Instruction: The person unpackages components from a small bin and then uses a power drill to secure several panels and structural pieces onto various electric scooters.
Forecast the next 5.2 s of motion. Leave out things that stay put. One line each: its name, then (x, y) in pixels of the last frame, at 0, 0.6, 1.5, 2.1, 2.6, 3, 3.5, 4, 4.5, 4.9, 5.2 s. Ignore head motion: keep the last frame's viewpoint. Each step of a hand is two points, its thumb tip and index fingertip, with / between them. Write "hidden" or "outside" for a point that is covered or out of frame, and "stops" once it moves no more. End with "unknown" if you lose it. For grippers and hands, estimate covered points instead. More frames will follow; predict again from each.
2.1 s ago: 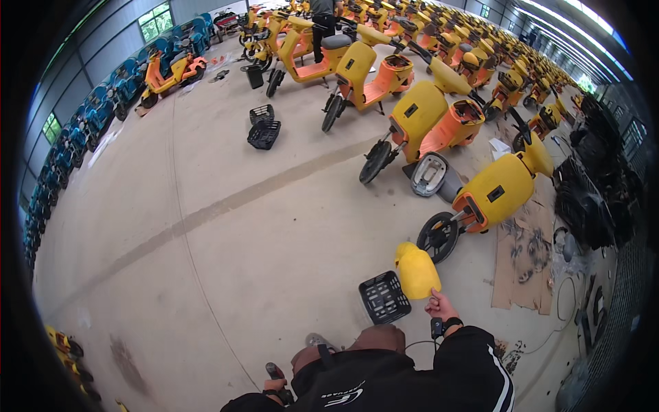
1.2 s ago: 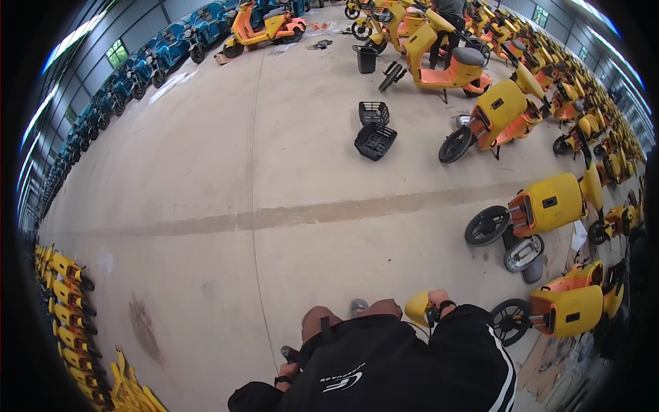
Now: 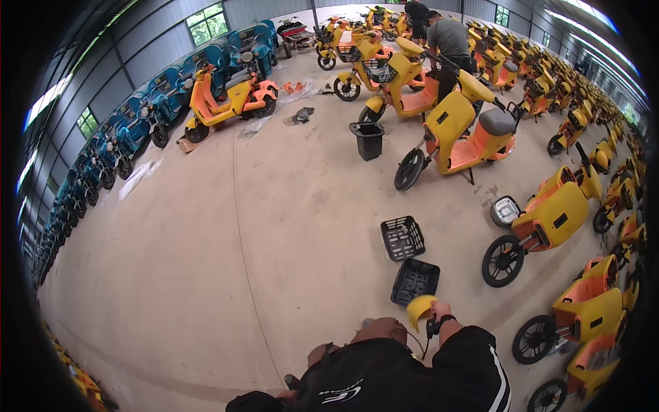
yellow plastic fender: (420, 309) (370, 227) (307, 41) hidden hidden hidden hidden hidden hidden hidden hidden
red and black power drill: (292, 382) (242, 263) (238, 163) (250, 156) (276, 126) (305, 116) (338, 124) (351, 132) (320, 133) (290, 144) (290, 124)
left hand: (303, 390)/(297, 394) (248, 269)/(242, 277) (241, 167)/(237, 171) (258, 152)/(254, 156) (271, 130)/(269, 131) (301, 121)/(298, 122) (330, 126)/(328, 126) (343, 133)/(340, 133) (318, 138)/(313, 139) (292, 149)/(291, 151) (291, 127)/(289, 129)
right hand: (431, 301)/(430, 305) (380, 228)/(377, 232) (318, 50)/(317, 50) (333, 134)/(335, 137) (331, 162)/(327, 164) (329, 164)/(324, 170) (333, 189)/(334, 192) (369, 169)/(362, 173) (405, 159)/(403, 163) (374, 142)/(376, 146) (359, 118)/(362, 123)

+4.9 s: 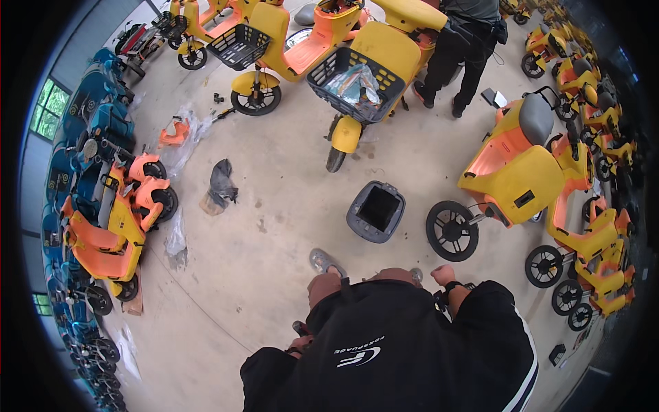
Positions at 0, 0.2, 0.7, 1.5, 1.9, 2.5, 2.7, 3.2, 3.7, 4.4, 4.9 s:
red and black power drill: (301, 329) (267, 300) (248, 261) (273, 140) (267, 141) (258, 102) (263, 72) (348, 80) (353, 89) (334, 102) (336, 104)
crumpled teal and white plastic bag: (355, 87) (355, 87) (355, 87) (355, 87) (355, 87) (355, 87) (355, 87) (355, 87) (355, 87) (355, 87) (338, 96)
left hand: (318, 341)/(313, 339) (279, 309)/(278, 313) (246, 275)/(239, 275) (264, 150)/(258, 149) (260, 151)/(256, 147) (256, 114)/(253, 115) (264, 85)/(264, 83) (333, 99)/(339, 91) (264, 145)/(261, 145) (253, 143)/(252, 147) (322, 88)/(323, 86)
right hand: (431, 271)/(433, 273) (390, 245)/(394, 245) (380, 257)/(381, 262) (346, 251)/(342, 252) (328, 243)/(326, 242) (375, 145)/(372, 150) (348, 93)/(348, 98) (335, 86)/(344, 75) (354, 98)/(359, 90) (344, 109)/(334, 105) (348, 112)/(336, 105)

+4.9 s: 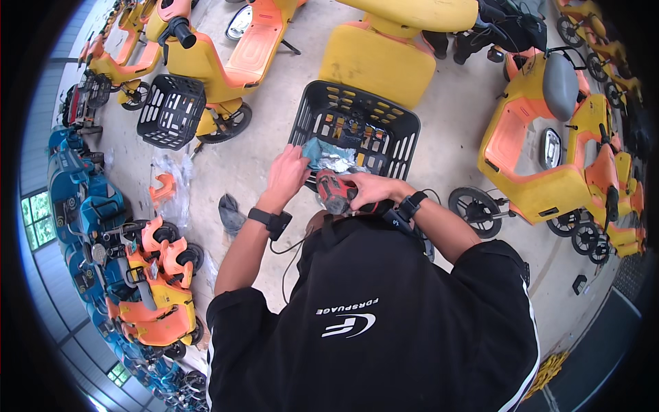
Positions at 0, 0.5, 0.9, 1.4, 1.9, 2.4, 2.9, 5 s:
red and black power drill: (336, 192) (418, 171) (414, 150) (382, 144) (361, 145) (366, 142) (372, 134) (363, 139)
crumpled teal and white plastic bag: (329, 157) (214, 123) (190, 130) (278, 130) stops
left hand: (307, 168)/(308, 163) (159, 173)/(161, 168) (257, 284)/(258, 287) (277, 260)/(278, 263) (283, 262)/(285, 265) (281, 252)/(284, 254) (289, 255)/(292, 257) (362, 151)/(355, 161)
right hand: (356, 210)/(335, 185) (426, 208)/(405, 161) (410, 180)/(401, 160) (381, 170)/(374, 152) (368, 161)/(376, 130) (375, 156)/(380, 124) (377, 149)/(387, 118) (366, 154)/(382, 147)

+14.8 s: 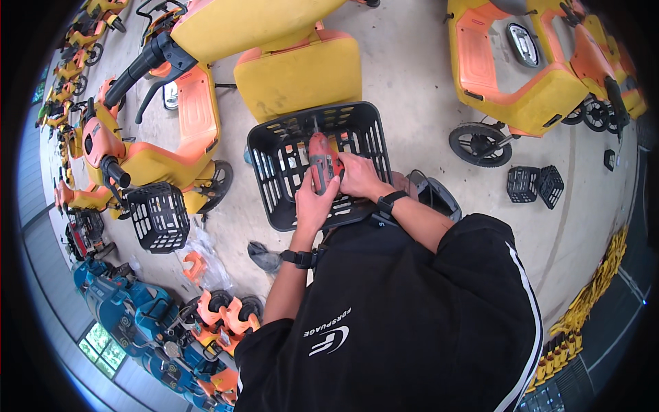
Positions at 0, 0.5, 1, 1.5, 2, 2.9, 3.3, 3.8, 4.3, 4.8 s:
red and black power drill: (323, 162) (323, 162) (324, 158) (325, 176) (324, 167) stops
left hand: (338, 180)/(319, 169) (337, 180)/(327, 172) (338, 174)/(322, 165) (335, 186)/(328, 188) (335, 179)/(330, 183) (334, 180)/(330, 182) (334, 178)/(330, 181) (332, 174)/(331, 176) stops
right hand: (336, 177)/(339, 162) (339, 177)/(344, 163) (337, 175)/(340, 161) (346, 188)/(346, 173) (347, 183)/(346, 168) (346, 180)/(346, 170) (345, 187)/(347, 167) stops

